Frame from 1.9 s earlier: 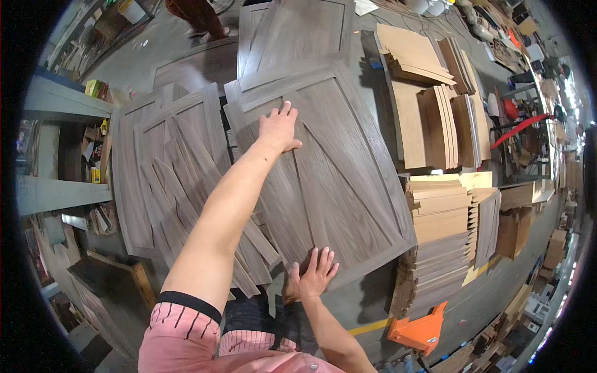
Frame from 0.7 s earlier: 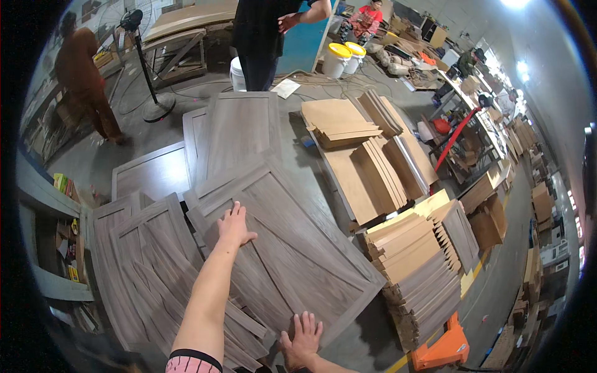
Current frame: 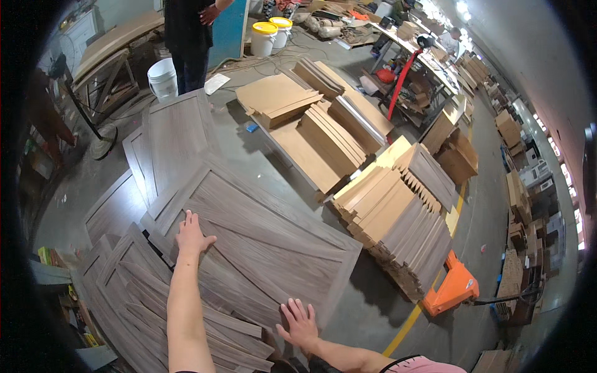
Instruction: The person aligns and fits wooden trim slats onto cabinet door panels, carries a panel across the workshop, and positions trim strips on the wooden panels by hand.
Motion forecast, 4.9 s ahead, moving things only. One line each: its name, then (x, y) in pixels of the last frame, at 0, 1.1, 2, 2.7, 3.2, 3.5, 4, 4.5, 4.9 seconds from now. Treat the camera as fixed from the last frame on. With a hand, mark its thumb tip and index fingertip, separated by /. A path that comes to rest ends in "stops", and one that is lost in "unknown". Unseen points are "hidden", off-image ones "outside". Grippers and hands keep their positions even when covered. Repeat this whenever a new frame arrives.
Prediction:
long gray wood-grain trim slat: (240, 272) (251, 265) (252, 267) (250, 260) (245, 269) (242, 270) (248, 267) (250, 261) (250, 260)
right hand: (277, 326)/(283, 305) (320, 318)/(334, 316) (318, 318)/(328, 311) (320, 317)/(331, 311) (316, 317)/(328, 310) (313, 318)/(327, 308) (315, 318)/(327, 307) (322, 317)/(332, 306) (322, 317)/(331, 307)

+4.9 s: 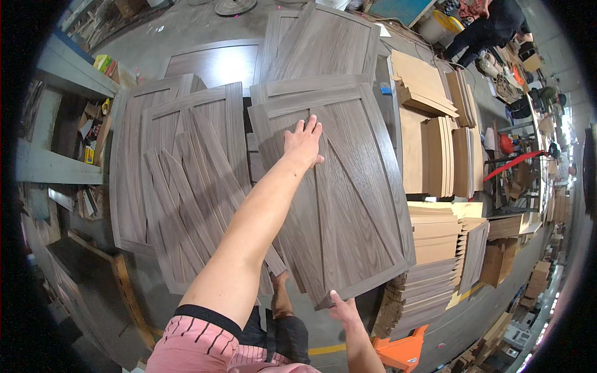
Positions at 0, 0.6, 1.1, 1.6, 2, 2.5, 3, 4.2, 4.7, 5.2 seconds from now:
long gray wood-grain trim slat: (325, 200) (325, 202) (320, 207) (327, 211) (324, 217) (246, 273) (129, 253) (164, 254) (179, 309) (179, 309)
left hand: (319, 161)/(317, 125) (324, 161)/(322, 125) (320, 158)/(317, 126) (321, 226)/(321, 201) (289, 320)/(290, 309) (293, 285)/(286, 268) (201, 254)/(182, 245) (207, 253)/(190, 240) (215, 233)/(199, 211) unknown
right hand: (331, 293)/(340, 289) (334, 292)/(342, 291) (333, 289)/(346, 283) (333, 287)/(369, 284) (322, 270)/(341, 256) (306, 297)/(306, 294) (286, 298)/(289, 289) (321, 330)/(321, 325) (293, 355)/(291, 351) (298, 362)/(295, 359)

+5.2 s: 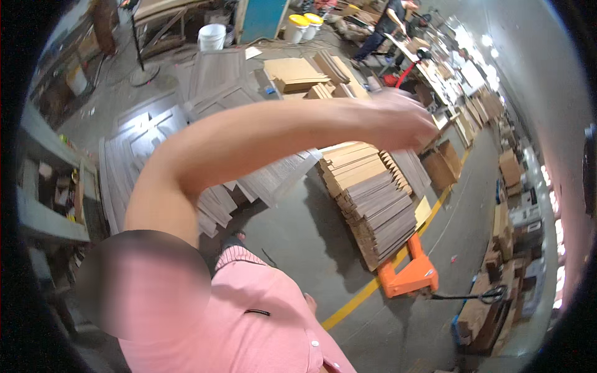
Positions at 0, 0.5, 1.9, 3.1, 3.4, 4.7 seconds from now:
left hand: (418, 147)/(433, 138) (414, 336)/(435, 327) (282, 238)/(281, 235) (372, 332)/(372, 332) (382, 343)/(382, 342) outside
right hand: (305, 293)/(302, 294) (311, 297)/(307, 301) (292, 311)/(291, 309) (311, 370)/(309, 365) outside/(318, 372) outside

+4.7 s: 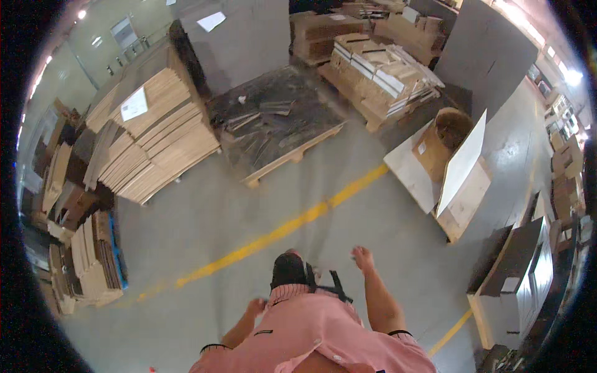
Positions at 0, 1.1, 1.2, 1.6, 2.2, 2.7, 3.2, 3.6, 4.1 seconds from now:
left hand: (268, 299)/(268, 301) (295, 124)/(296, 127) (289, 110)/(289, 111) (287, 59)/(286, 60) (259, 2)/(257, 3) outside outside stops
right hand: (354, 248)/(354, 247) (368, 112)/(368, 115) (356, 79)/(355, 81) (358, 79)/(356, 81) (329, 44)/(328, 44) outside outside outside outside

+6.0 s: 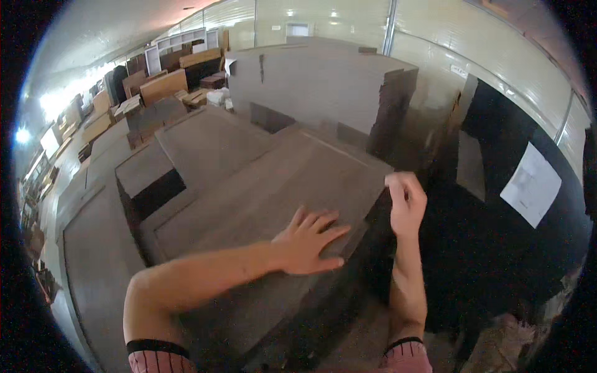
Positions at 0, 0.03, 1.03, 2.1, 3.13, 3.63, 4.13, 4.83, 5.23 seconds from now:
left hand: (336, 261)/(342, 227) (339, 262)/(347, 226) (335, 256)/(341, 231) (314, 275)/(315, 252) (79, 304)/(81, 299) unknown
right hand: (389, 188)/(386, 189) (393, 167)/(391, 167) (377, 86)/(381, 72) unknown

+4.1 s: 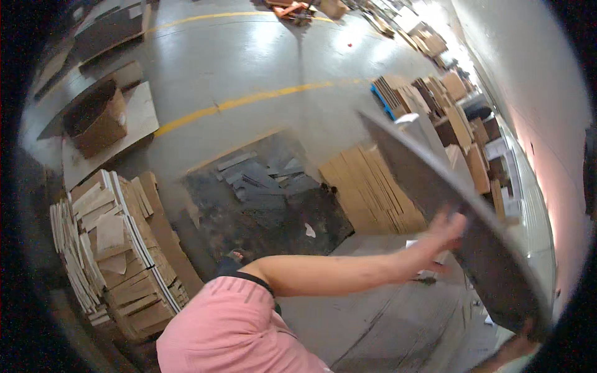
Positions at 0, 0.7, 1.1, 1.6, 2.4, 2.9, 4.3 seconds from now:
gray wood-grain cabinet door panel: (471, 228) (189, 166) (156, 75) (204, 22) (223, 4) outside outside
left hand: (453, 215)/(454, 218) (165, 174)/(162, 173) (123, 103)/(126, 102) (171, 46)/(164, 52) (209, 5)/(205, 12) outside outside
right hand: (532, 321)/(539, 322) (265, 209)/(262, 202) (210, 101)/(216, 105) (230, 38)/(232, 43) (244, 6)/(244, 15) outside/(255, 2) outside

